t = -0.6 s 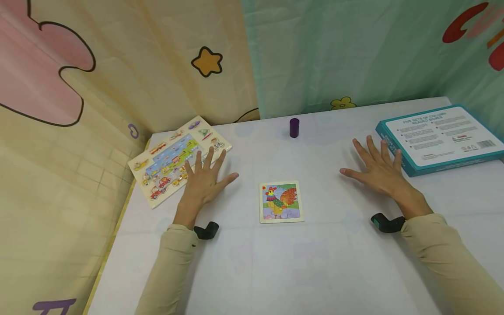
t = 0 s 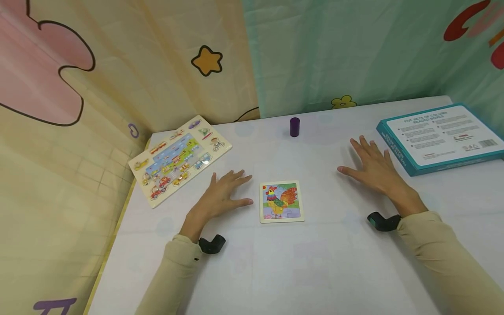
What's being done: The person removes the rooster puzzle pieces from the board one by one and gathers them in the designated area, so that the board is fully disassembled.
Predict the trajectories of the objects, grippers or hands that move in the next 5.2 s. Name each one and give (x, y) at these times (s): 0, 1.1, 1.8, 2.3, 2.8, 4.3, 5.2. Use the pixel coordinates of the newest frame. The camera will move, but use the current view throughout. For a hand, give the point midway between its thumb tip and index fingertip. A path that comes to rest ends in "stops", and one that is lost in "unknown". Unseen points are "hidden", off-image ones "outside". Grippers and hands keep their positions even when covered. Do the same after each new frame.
left hand: (250, 190) (267, 213) stops
right hand: (345, 154) (272, 191) (269, 193) (271, 189) (268, 189) (268, 187) (264, 189)

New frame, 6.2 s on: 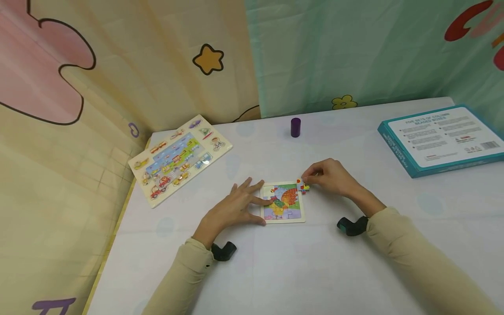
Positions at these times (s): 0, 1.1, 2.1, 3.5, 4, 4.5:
rooster head puzzle piece: (303, 186) (314, 185) hidden hidden hidden hidden
right hand: (303, 180) (316, 180) (297, 182) (274, 191) (276, 189) (284, 184)

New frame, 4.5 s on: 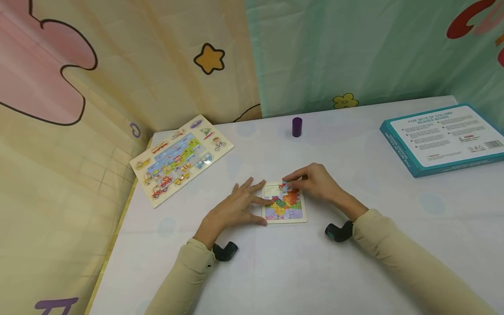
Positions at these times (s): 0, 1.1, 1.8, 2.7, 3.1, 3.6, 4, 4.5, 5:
light blue edge puzzle piece: (286, 188) (331, 185) (330, 185) (335, 184) stops
green and orange corner puzzle piece: (294, 192) (294, 192) (294, 192) (293, 189) (292, 189) (292, 189) (292, 189) (294, 190) (318, 187)
right hand: (286, 184) (332, 181) (332, 181) (292, 183) (290, 185) (288, 184) (286, 186) (290, 188) (318, 182)

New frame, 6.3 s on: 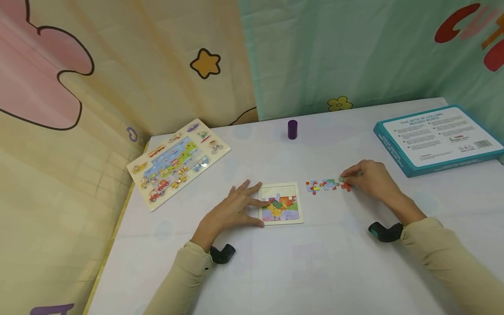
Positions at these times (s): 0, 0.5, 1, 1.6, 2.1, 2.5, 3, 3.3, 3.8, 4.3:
left hand: (266, 217) (265, 217) (265, 217) (265, 216) (266, 206) (266, 206) unknown
right hand: (343, 179) (342, 178) (282, 212) (280, 215) (279, 215) (272, 210) (270, 204) stops

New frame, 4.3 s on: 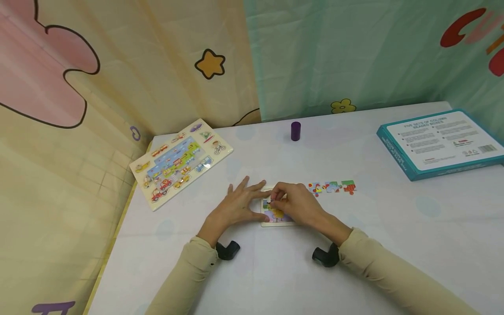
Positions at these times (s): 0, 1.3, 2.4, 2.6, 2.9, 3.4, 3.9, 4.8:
purple and green edge puzzle piece: (269, 203) (316, 200) stops
right hand: (271, 204) (320, 198) (320, 200) (321, 200) (321, 200) (322, 194) (292, 199) (285, 204)

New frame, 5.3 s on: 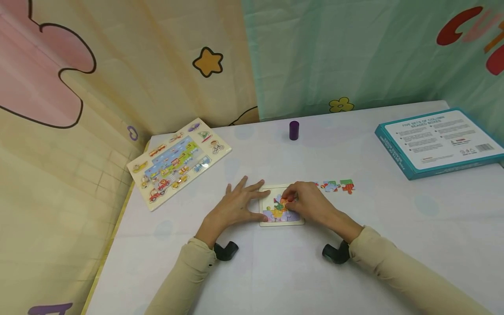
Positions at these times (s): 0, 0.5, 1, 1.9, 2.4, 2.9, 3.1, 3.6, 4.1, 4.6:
rooster body puzzle piece: (280, 204) (279, 205) (279, 203) (315, 200) (335, 201) stops
right hand: (284, 204) (281, 202) (282, 202) (316, 195) (339, 195) (338, 198) (338, 198) (339, 198) (338, 199) (335, 195)

